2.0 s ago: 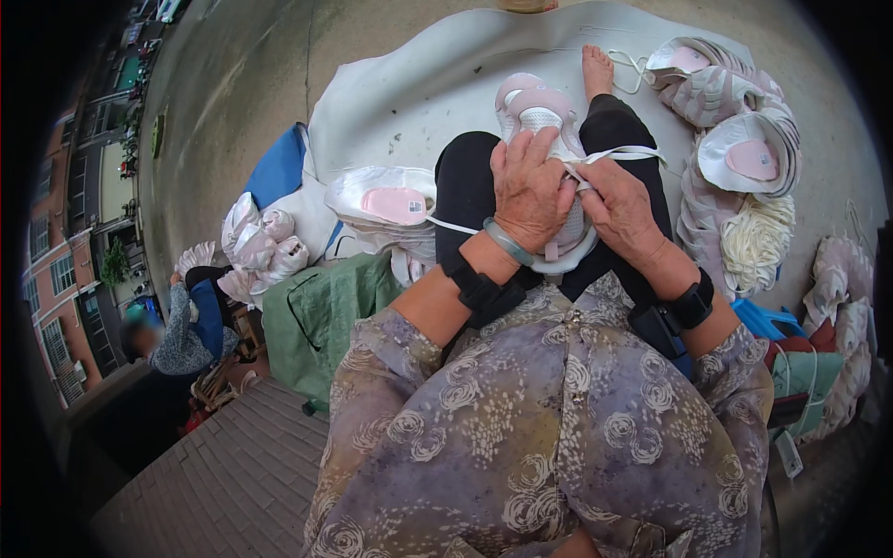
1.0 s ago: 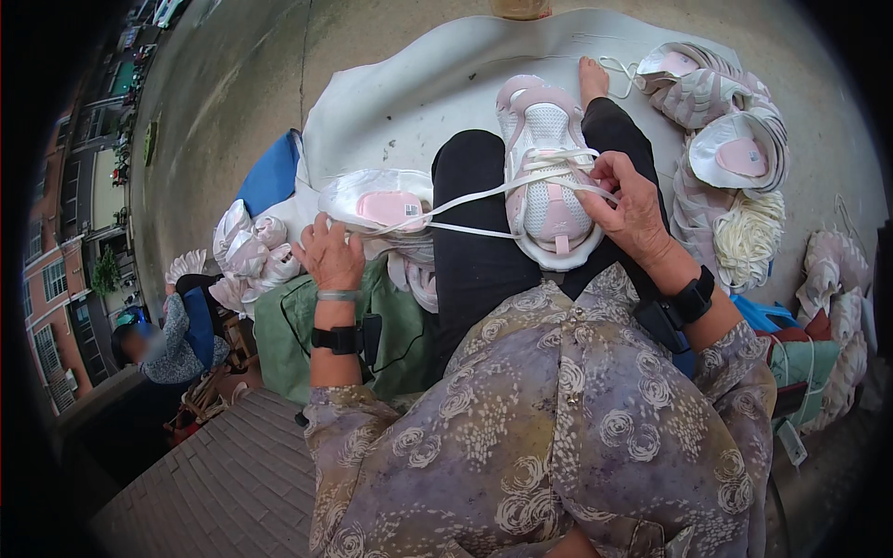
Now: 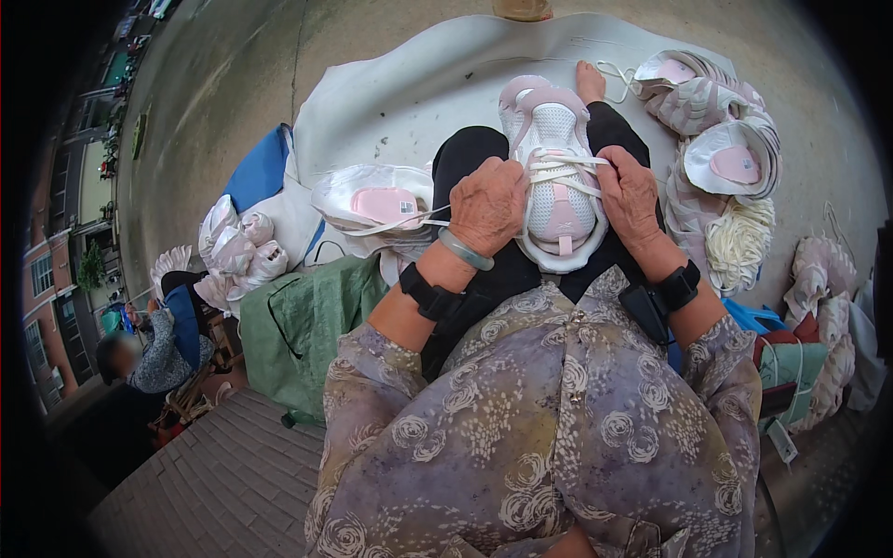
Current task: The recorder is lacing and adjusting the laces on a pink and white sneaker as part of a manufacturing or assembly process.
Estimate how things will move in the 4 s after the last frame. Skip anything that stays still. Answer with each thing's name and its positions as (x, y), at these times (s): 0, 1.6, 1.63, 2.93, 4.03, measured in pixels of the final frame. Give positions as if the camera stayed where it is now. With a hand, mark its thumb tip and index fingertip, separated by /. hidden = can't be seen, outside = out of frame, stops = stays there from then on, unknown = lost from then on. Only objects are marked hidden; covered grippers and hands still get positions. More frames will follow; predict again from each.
left hand: (525, 183)/(518, 174) (563, 358)/(540, 349) (574, 358)/(552, 348) (264, 262)/(263, 269) (516, 163)/(523, 175)
right hand: (604, 163)/(601, 161) (579, 179)/(576, 164) (577, 181)/(573, 167) (793, 262)/(794, 252) (607, 174)/(604, 171)

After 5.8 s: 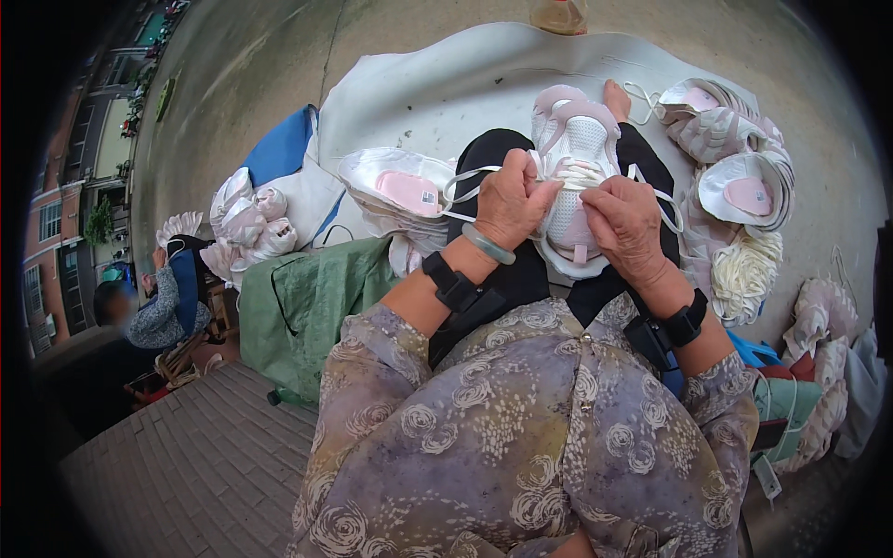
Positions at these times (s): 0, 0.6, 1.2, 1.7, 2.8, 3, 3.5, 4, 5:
white flat shoelace: (576, 176) (563, 172) (558, 174) (577, 179) (574, 174) (572, 175) (585, 170) (592, 179) (569, 184)
left hand: (554, 191)/(542, 176) (547, 208)/(541, 180) (548, 204)/(551, 177) (544, 194)/(537, 177) (521, 179)/(523, 171) (526, 189)/(534, 173) (576, 192)/(575, 184) (581, 205)/(578, 196) (385, 203)/(383, 203)
right hand: (595, 207)/(591, 196) (561, 199)/(567, 194) (571, 200)/(572, 196) (715, 295)/(717, 293) (684, 242)/(681, 230) (725, 267)/(725, 257) (583, 225)/(596, 181) (596, 217)/(598, 187) (607, 218)/(600, 190)

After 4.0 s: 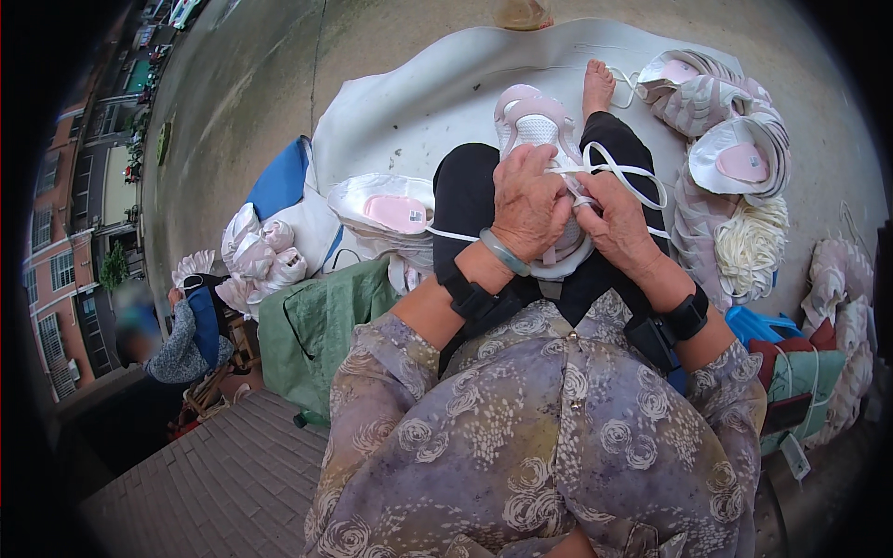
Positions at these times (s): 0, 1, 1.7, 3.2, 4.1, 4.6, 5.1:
white flat shoelace: (572, 173) (550, 181) (554, 175) (551, 181) (528, 187) (546, 187) (574, 184)
left hand: (565, 201)/(560, 192) (378, 224)/(376, 225) (525, 208)/(530, 179) (531, 199)/(517, 197) (509, 240)/(500, 239) (501, 193)/(507, 185) (564, 205)/(564, 198)
right hand: (582, 211)/(580, 180) (593, 210)/(580, 183) (584, 182)/(592, 170) (564, 174)/(588, 182) (541, 174)/(541, 182) (817, 85)/(786, 49) unknown

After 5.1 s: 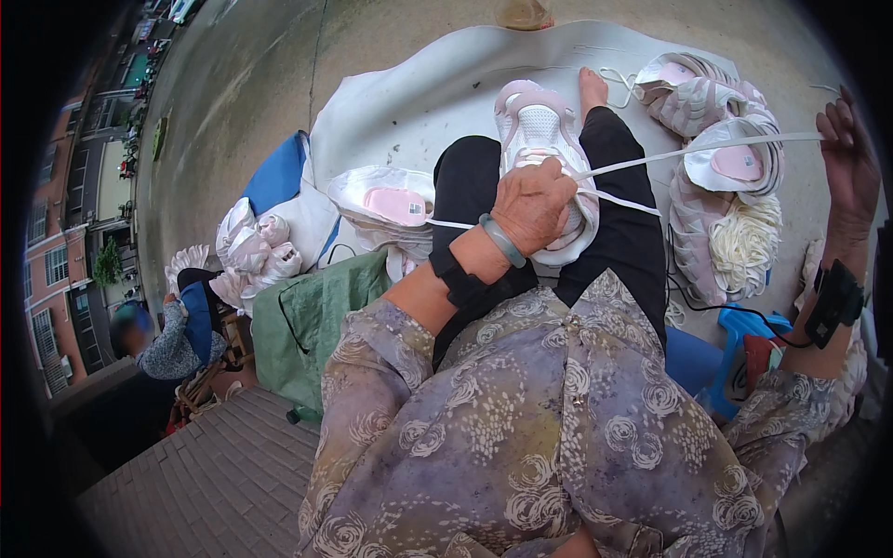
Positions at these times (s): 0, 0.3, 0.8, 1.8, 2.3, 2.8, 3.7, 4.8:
white flat shoelace: (580, 176) (573, 167) (579, 168) (540, 170) (525, 166) (541, 174) (548, 167) (552, 166)
left hand: (568, 199)/(568, 191) (561, 192)/(563, 187) (563, 175)/(576, 161) (212, 152)/(236, 162) (197, 193)/(206, 190) (243, 177)/(257, 168) (530, 208)/(530, 200) (546, 201)/(541, 192)

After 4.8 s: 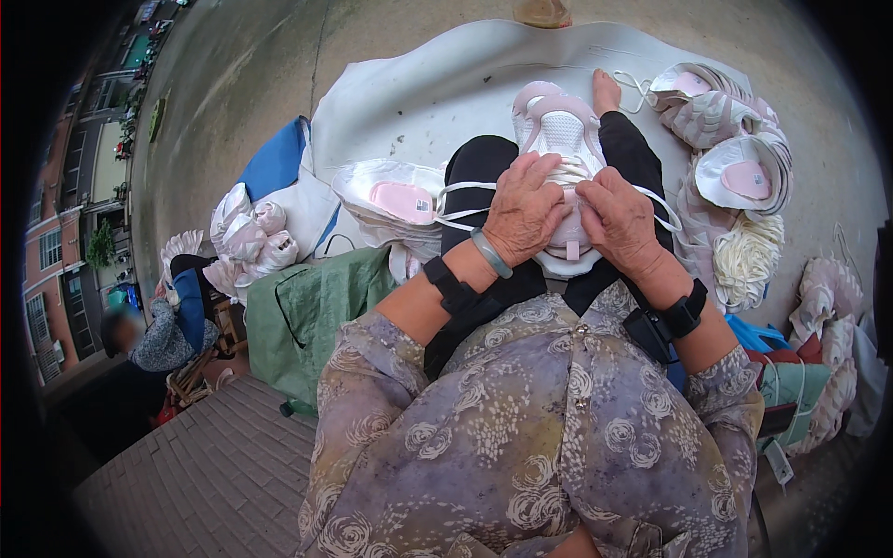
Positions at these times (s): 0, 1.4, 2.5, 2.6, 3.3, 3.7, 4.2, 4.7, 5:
white flat shoelace: (569, 173) (577, 178) (555, 183) (555, 184) (634, 196) (662, 185) (577, 177) (567, 173) (560, 174)
left hand: (560, 208)/(556, 199) (558, 203)/(552, 191) (491, 224)/(457, 210) (496, 225)/(464, 210) (618, 209)/(619, 194) (660, 192)/(646, 200) (552, 19)/(543, 6) (517, 4)/outside (492, 6)/outside
right hand: (591, 209)/(585, 193) (663, 216)/(666, 209) (586, 199)/(584, 194) (594, 200)/(593, 195) (828, 229)/(830, 218) (725, 181)/(712, 174) (623, 189)/(622, 171) (600, 203)/(595, 196) (599, 203)/(593, 196)

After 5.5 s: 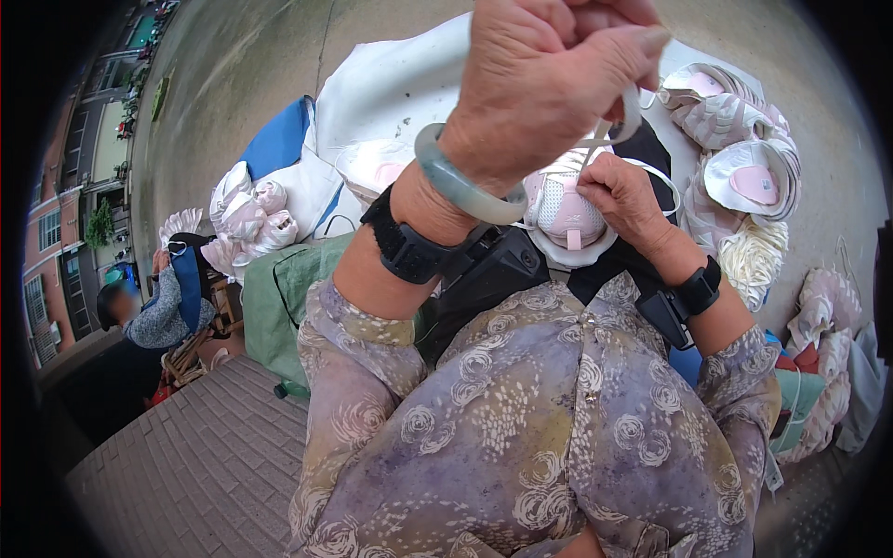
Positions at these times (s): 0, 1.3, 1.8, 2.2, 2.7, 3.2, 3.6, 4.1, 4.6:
left hand: (661, 56)/(665, 49) (439, 190)/(436, 182) (393, 202)/(392, 189) (526, 191)/(541, 173) (535, 194)/(529, 187) (545, 200)/(548, 184) (549, 197)/(552, 196) (568, 189)/(551, 192) (549, 189)/(533, 191)
right hand: (585, 190)/(583, 182) (658, 168)/(645, 157) (728, 233)/(719, 238) (647, 212)/(647, 191) (608, 144)/(607, 153) (591, 188)/(592, 184) (595, 194)/(596, 182) (593, 184)/(602, 179) (591, 183)/(596, 173)

